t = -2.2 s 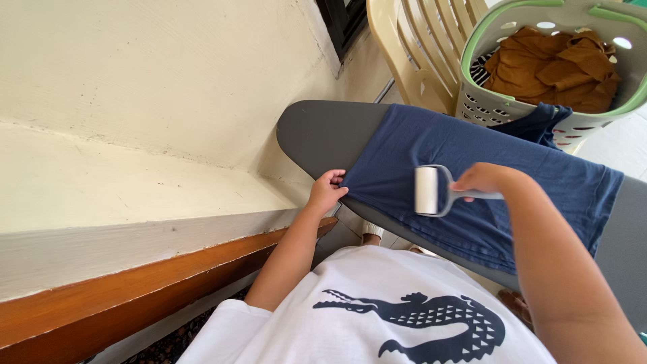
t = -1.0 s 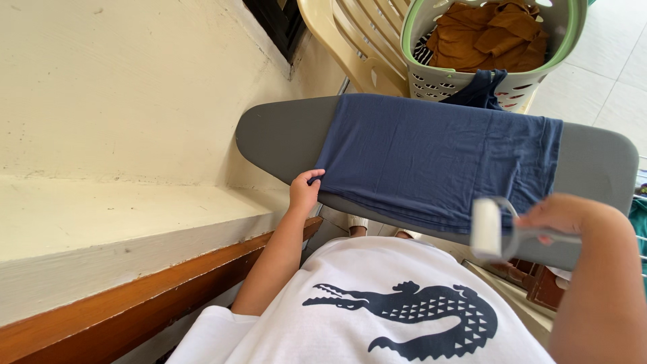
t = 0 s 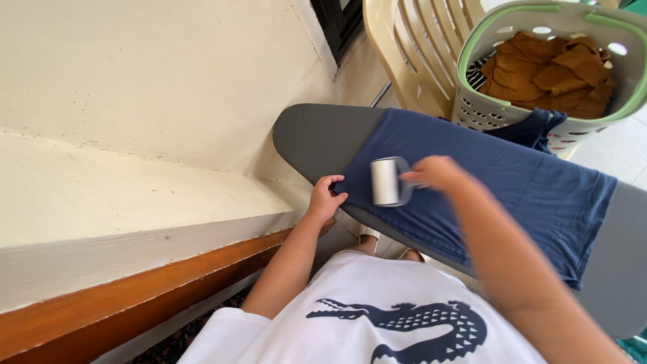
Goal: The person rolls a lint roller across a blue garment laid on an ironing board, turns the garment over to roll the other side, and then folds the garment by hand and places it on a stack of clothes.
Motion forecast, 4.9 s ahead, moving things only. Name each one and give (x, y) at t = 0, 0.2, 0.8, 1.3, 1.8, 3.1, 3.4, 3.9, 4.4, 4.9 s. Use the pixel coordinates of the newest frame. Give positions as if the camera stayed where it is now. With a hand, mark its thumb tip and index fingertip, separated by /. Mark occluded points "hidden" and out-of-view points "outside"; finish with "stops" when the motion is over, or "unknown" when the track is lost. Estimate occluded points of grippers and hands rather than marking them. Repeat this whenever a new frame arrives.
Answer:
lint roller with grey handle: (394, 181) (457, 176) (412, 158) (452, 160) (496, 177) (431, 175) (510, 247) (486, 249) (458, 251) (443, 264)
navy blue garment: (475, 187) (473, 192) (467, 189) (472, 197) (473, 203) (482, 211) (471, 211) (474, 212) (476, 210) (470, 210)
left hand: (346, 195)/(342, 179) (345, 195)/(341, 178) (345, 194)/(342, 178) (347, 191)/(341, 185) (363, 170)/(359, 160) (367, 186)/(371, 180) (357, 187)/(359, 179) (353, 196)/(355, 190) stops
right hand: (403, 179)/(418, 181) (466, 172)/(479, 180) (424, 156)/(439, 162) (464, 159)/(475, 170) (502, 174)/(514, 191) (441, 181)/(443, 188) (515, 244)/(517, 260) (496, 252)/(499, 268) (469, 254)/(471, 265) (453, 269)/(457, 283)

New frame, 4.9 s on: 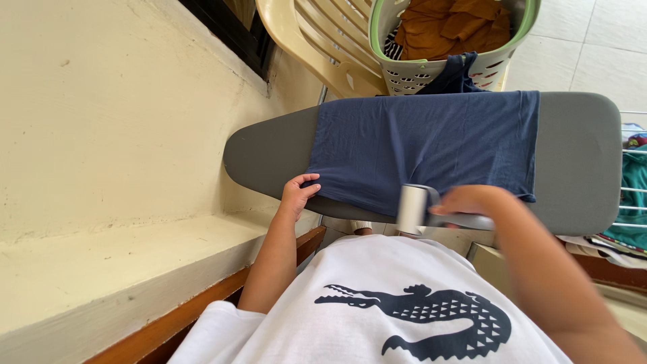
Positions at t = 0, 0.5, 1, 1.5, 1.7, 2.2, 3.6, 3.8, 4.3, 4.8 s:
lint roller with grey handle: (423, 211) (427, 165) (466, 196) (564, 171) (523, 157) (523, 172) (534, 172) (572, 172) (391, 156) (569, 149)
navy blue garment: (425, 152) (425, 150) (425, 152) (417, 140) (408, 139) (405, 141) (408, 143) (401, 143) (421, 135) (433, 139)
left hand: (320, 187)/(319, 177) (315, 189)/(316, 181) (308, 196)/(308, 182) (404, 192)/(406, 181) (415, 198)/(420, 193) (410, 204)/(409, 199) (418, 205)/(409, 200) (458, 196)/(459, 190) (378, 150)/(363, 162) (546, 143)/(509, 153)
right hand: (433, 211)/(443, 223) (440, 166)/(450, 169) (481, 194)/(493, 207) (528, 183)/(543, 190) (502, 179)/(520, 182) (511, 201)/(522, 195) (525, 199)/(535, 199) (535, 187)/(538, 183) (478, 193)/(499, 168) (490, 205)/(499, 207)

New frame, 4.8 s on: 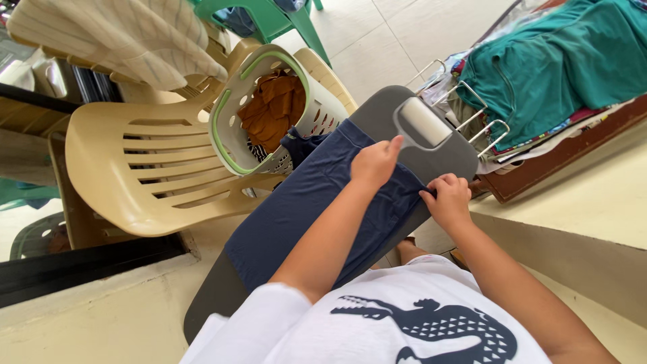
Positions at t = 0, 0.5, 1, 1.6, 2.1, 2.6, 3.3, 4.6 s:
lint roller with grey handle: (419, 127) (347, 209) (389, 231) (498, 231) (448, 223) (324, 244) (311, 235) (305, 218)
navy blue garment: (318, 207) (321, 232) (346, 247) (346, 247) (346, 247) (346, 247) (305, 212) (309, 204)
left hand: (399, 138)/(390, 157) (328, 207)/(316, 218) (357, 212)/(336, 219) (439, 209)/(419, 220) (406, 208)/(388, 222) (308, 244)/(295, 263) (301, 240)/(295, 258) (302, 224)/(298, 243)
right hand: (422, 194)/(429, 190) (427, 198)/(436, 194) (454, 234)/(454, 231) (447, 245)/(446, 244) (440, 242)/(439, 240) (404, 209)/(411, 193) (375, 217)/(406, 177) (378, 212)/(409, 170)

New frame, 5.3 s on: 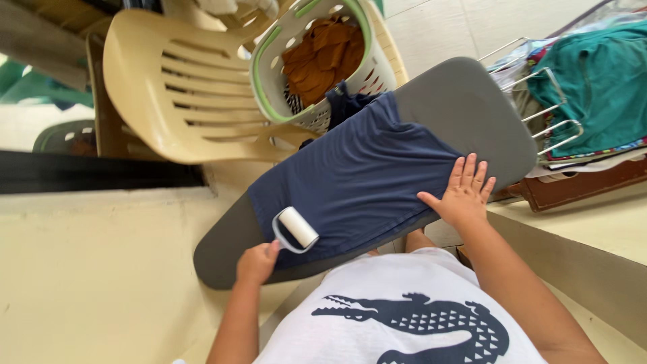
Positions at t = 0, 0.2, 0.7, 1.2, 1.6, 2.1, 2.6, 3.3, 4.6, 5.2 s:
lint roller with grey handle: (293, 232) (290, 216) (289, 251) (377, 152) (475, 129) (483, 129) stops
navy blue garment: (349, 182) (356, 171) (367, 165) (346, 177) (343, 186) (330, 183) (294, 161) (236, 114) (355, 185) (357, 177)
left hand: (279, 239)/(274, 251) (273, 224)/(266, 239) (283, 253)/(270, 274) (372, 192)/(359, 181) (407, 215)/(403, 192) (405, 217)/(386, 186) (254, 110)/(279, 89) (36, 104)/(17, 69) (278, 257)/(288, 243) (281, 245)/(275, 243)
right hand: (420, 194)/(465, 157) (420, 192)/(466, 156) (426, 192)/(471, 155) (377, 187)/(366, 188) (468, 150)/(485, 148) (400, 184)/(400, 176) (309, 152)/(324, 99) (297, 122)/(292, 106) (472, 177)/(463, 174) (450, 151)/(448, 152)

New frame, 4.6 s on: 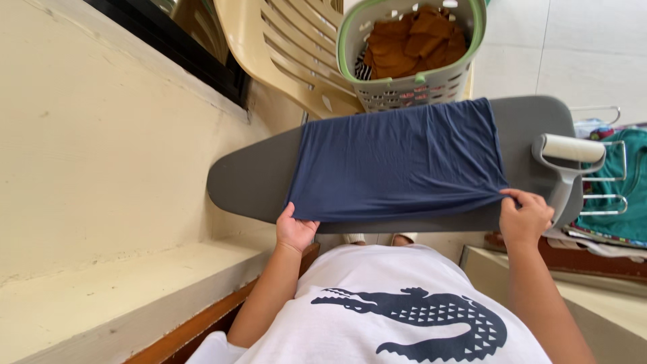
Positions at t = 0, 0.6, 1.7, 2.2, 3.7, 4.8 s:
lint roller with grey handle: (569, 160) (569, 160) (569, 160) (449, 158) (341, 204) (297, 156)
left hand: (291, 202)/(305, 193) (295, 193)/(290, 189) (294, 130)/(281, 127) (295, 209)/(288, 206) (290, 209)/(289, 210) (294, 193)/(291, 191)
right hand: (512, 201)/(505, 195) (499, 170)/(496, 170) (503, 112)/(513, 110) (480, 176)/(482, 174) (361, 201)/(371, 208) (317, 157)/(329, 158)

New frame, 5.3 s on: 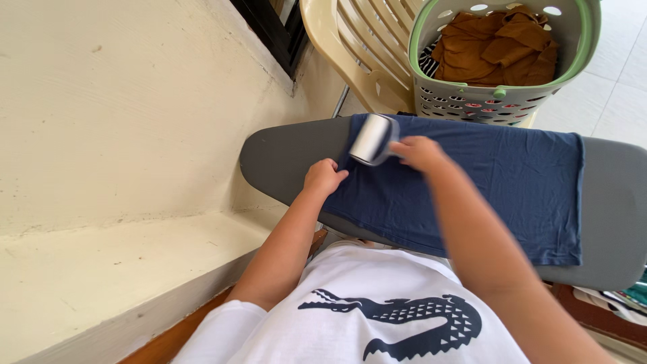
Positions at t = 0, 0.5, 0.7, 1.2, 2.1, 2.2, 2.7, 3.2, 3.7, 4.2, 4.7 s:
lint roller with grey handle: (377, 141) (386, 133) (381, 129) (385, 132) (497, 188) (422, 163) (449, 187) (482, 202) (507, 230) (470, 240) (438, 248)
navy blue garment: (467, 182) (459, 181) (448, 183) (446, 191) stops
left hand: (343, 174)/(334, 171) (346, 159)/(336, 159) (341, 151)/(335, 152) (348, 151)/(347, 141) (336, 189)/(325, 182) (334, 189)/(324, 182) (338, 195)/(328, 187) (324, 208)/(333, 201) (325, 207)/(329, 200) stops
right hand: (394, 148)/(400, 149) (403, 136)/(409, 143) (396, 129)/(402, 135) (401, 135)/(406, 141) (512, 187)/(525, 204) (437, 164)/(440, 170) (466, 188)/(467, 193) (498, 201)/(502, 207) (523, 228)/(527, 236) (485, 244)/(490, 252) (455, 254)/(460, 262)

